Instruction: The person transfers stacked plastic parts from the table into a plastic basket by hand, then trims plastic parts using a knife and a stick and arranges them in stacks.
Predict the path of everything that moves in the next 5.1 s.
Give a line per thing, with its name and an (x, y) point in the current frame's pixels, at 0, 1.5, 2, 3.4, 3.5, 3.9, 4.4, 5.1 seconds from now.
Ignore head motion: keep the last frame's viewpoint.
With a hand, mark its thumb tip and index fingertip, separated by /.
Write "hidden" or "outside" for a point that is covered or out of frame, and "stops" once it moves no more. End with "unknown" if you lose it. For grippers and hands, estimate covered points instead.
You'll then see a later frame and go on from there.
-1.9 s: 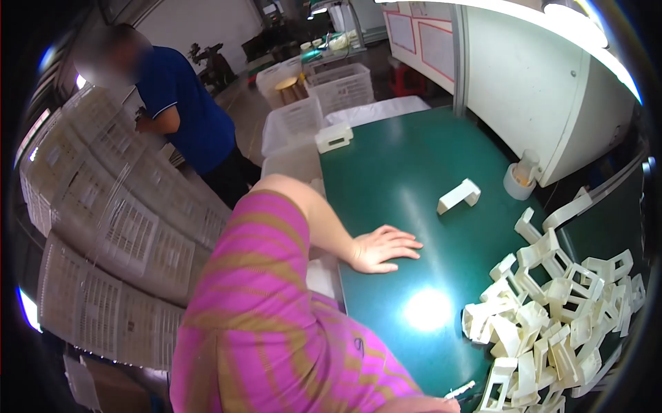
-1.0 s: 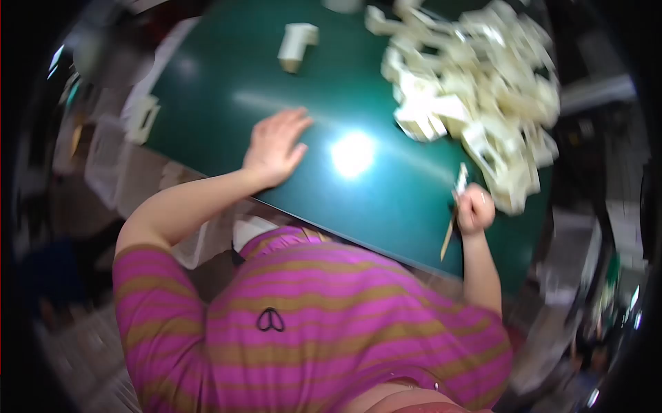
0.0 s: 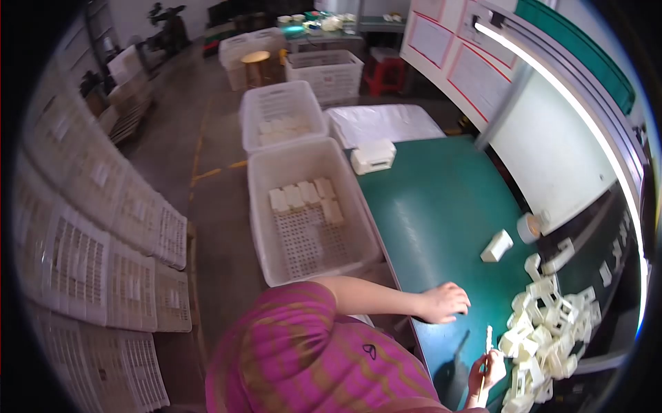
wooden stick with cloth-wrapped tip: (486, 363) (468, 294) outside outside outside (506, 358) (505, 363) (519, 358)
black craft knife: hidden hidden (494, 410) outside stops
left hand: (452, 321)/(463, 313) (444, 316)/(449, 313) (487, 346)/(490, 346) (482, 346)/(485, 348) stops
right hand: (488, 355)/(490, 351) (459, 297)/(455, 288) (489, 408)/(500, 411) outside (493, 406)/(509, 407) (493, 350)/(511, 351) (497, 353)/(506, 358) (517, 346)/(521, 349)

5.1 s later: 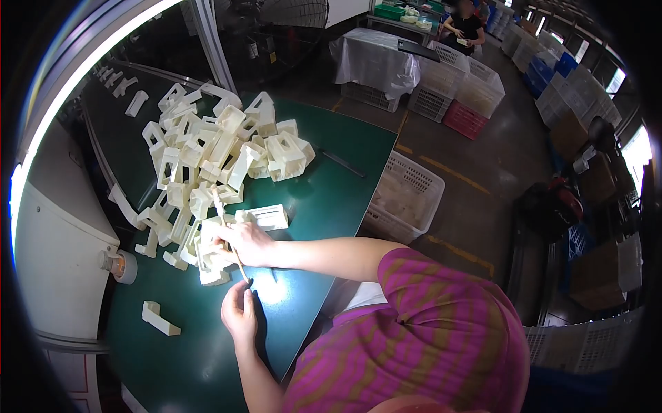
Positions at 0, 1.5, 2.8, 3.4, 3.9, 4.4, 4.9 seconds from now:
wooden stick with cloth-wrapped tip: (229, 233) (291, 219) (372, 154) (375, 265) (389, 271) (397, 259) (348, 292)
black craft knife: (342, 163) (342, 163) (351, 153) (363, 269) (370, 276) (381, 259) (362, 302)
cream plastic bracket: (212, 243) (224, 305) (243, 298) (328, 306) (342, 309) (341, 314) (313, 313)
left hand: (246, 290)/(244, 282) (232, 294)/(227, 281) (236, 295)/(250, 273) (328, 300)/(337, 282) (344, 303)/(348, 287) (342, 311)/(348, 289) (316, 306)/(315, 286)
right hand: (218, 253)/(218, 242) (273, 227)/(273, 219) (357, 163)/(361, 153) (363, 279)/(349, 265) (375, 284)/(364, 271) (381, 265)/(374, 255) (350, 285)/(341, 292)

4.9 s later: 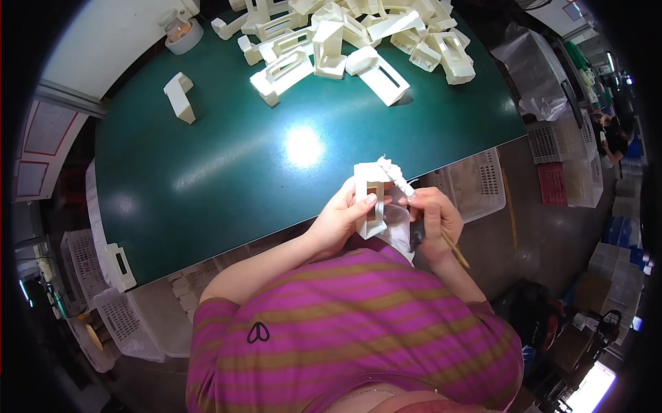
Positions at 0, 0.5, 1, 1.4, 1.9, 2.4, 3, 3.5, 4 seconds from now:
wooden stick with cloth-wrapped tip: (422, 209) (431, 197) (424, 204) (439, 169) (402, 146) (394, 136) (394, 139) (423, 83) (415, 169)
black craft knife: (418, 229) (430, 209) (447, 201) (451, 187) (417, 153) (404, 144) (409, 146) (422, 79) (421, 172)
cream plastic bracket: (370, 198) (371, 199) (372, 198) (344, 175) (224, 158) (235, 133) (199, 95) (175, 101) (175, 101)
cream plastic bracket: (378, 75) (378, 75) (378, 75) (378, 75) (378, 75) (378, 75) (378, 75) (378, 75) (343, 164)
left hand: (373, 193)/(380, 175) (374, 200)/(378, 178) (376, 199)/(381, 176) (320, 163)/(350, 151) (196, 152)/(213, 135) (210, 128)/(232, 114) (200, 114)/(199, 86) (226, 118)/(233, 91) (369, 160)/(371, 117)
right hand: (433, 204)/(412, 202) (438, 183)/(419, 191) (430, 182)/(436, 200) (451, 156)/(448, 168) (413, 124)/(405, 140) (403, 115)/(392, 133) (406, 116)/(394, 138) (395, 93)/(419, 74) (391, 171)/(395, 164)

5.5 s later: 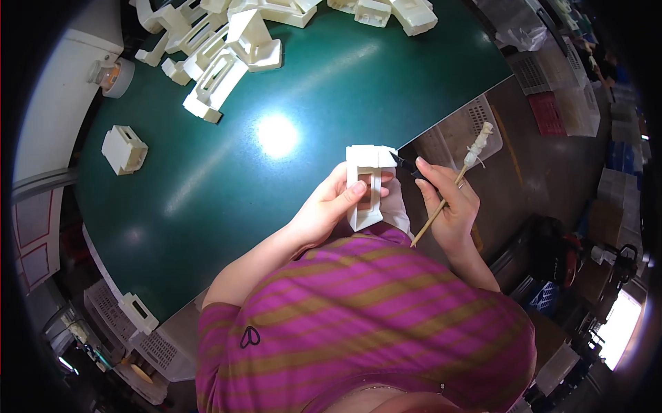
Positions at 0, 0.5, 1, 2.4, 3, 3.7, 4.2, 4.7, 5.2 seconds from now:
wooden stick with cloth-wrapped tip: (455, 183) (477, 162) (402, 146) (416, 92) (404, 94) (394, 103) stops
black craft knife: (416, 171) (455, 165) (400, 164) (395, 101) (384, 101) (376, 112) (376, 116) stops
cream plastic bracket: (367, 186) (375, 191) (328, 174) (236, 166) (234, 164) (175, 153) (154, 172) (124, 127) (113, 139)
left hand: (364, 179)/(378, 162) (370, 187)/(387, 169) (315, 174)/(339, 145) (224, 169)/(236, 141) (222, 160)/(235, 139) (177, 153)/(176, 143) (191, 191)/(155, 162) (154, 117)/(121, 111) (130, 139)/(113, 127)
right hand: (418, 183)/(421, 163) (457, 169)/(453, 147) (415, 139)/(391, 138) (412, 74)/(400, 82) (388, 79)/(395, 79) (386, 89)/(381, 89) (382, 91)/(378, 91) (383, 92)/(378, 92) (386, 96)/(388, 96)

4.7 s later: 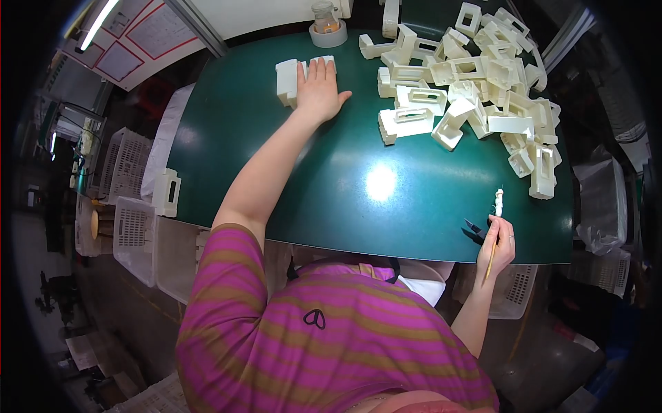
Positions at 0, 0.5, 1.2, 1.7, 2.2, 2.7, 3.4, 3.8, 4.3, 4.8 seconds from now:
wooden stick with cloth-wrapped tip: (495, 231) (497, 233) (497, 232) (497, 233) (504, 260) (500, 297) (488, 315) (500, 289) (487, 246) (480, 229)
black craft knife: (481, 232) (482, 235) (482, 236) (482, 233) (500, 255) (494, 287) (483, 309) (493, 299) (493, 264) (490, 251)
cream plastic bracket: (321, 74) (295, 69) (233, 84) stops
cream plastic bracket: (407, 123) (407, 123) (407, 123) (396, 137) (434, 228) (450, 263) (450, 290) (450, 268) (440, 229) (423, 207)
left hand: (346, 93)/(329, 61) (306, 83)/(303, 62) (361, 121)/(361, 80) (383, 153)/(377, 119) (435, 189)/(454, 208) (459, 241)/(470, 249) (458, 292)/(466, 279) (461, 253)/(468, 250) (441, 232)/(456, 209) (417, 225)/(432, 199)
right hand: (497, 221)/(494, 219) (495, 224)/(497, 225) (495, 222)/(497, 225) (497, 221)/(496, 218) (494, 255)/(502, 244) (488, 290)/(498, 281) (477, 307)/(488, 299) (504, 297)/(501, 281) (507, 243)/(489, 249) (501, 222)/(479, 241)

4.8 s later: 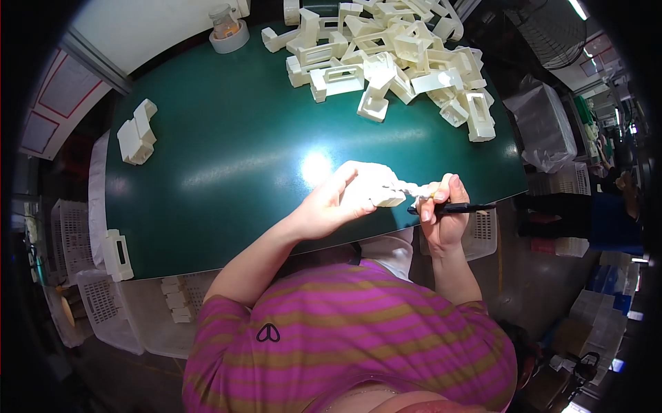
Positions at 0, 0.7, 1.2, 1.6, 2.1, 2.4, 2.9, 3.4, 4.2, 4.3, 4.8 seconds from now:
wooden stick with cloth-wrapped tip: (434, 190) (422, 196) (422, 193) (417, 196) (409, 203) (421, 216) (454, 219) (467, 248) (462, 271) (467, 268) (449, 236)
black craft knife: (452, 209) (430, 213) (432, 208) (427, 209) (419, 214) (426, 227) (460, 232) (458, 237) (455, 261) (463, 259) (446, 253)
cream plastic bracket: (370, 186) (352, 175) (230, 147) (168, 118) (157, 121) stops
cream plastic bracket: (337, 81) (337, 81) (337, 81) (337, 81) (337, 81) (341, 79) (321, 179) (408, 236) (424, 259) (431, 260) (410, 222)
left hand: (371, 207)/(377, 175) (360, 198)/(352, 161) (224, 162)/(240, 138) (182, 131)/(181, 113) (246, 94)/(240, 72) (334, 101)/(315, 68) (303, 146)/(339, 151) (414, 216)/(426, 217) (434, 262)/(437, 246) (438, 269)/(443, 246) (417, 208)/(423, 197)
right hand: (454, 178)/(437, 202) (441, 184)/(421, 196) (444, 182)/(422, 192) (436, 183)/(417, 196) (424, 186)/(408, 202) (436, 202)/(418, 215) (468, 210)/(450, 215) (456, 244)/(462, 229) (452, 266)/(459, 253) (459, 262)/(466, 251) (458, 235)/(442, 235)

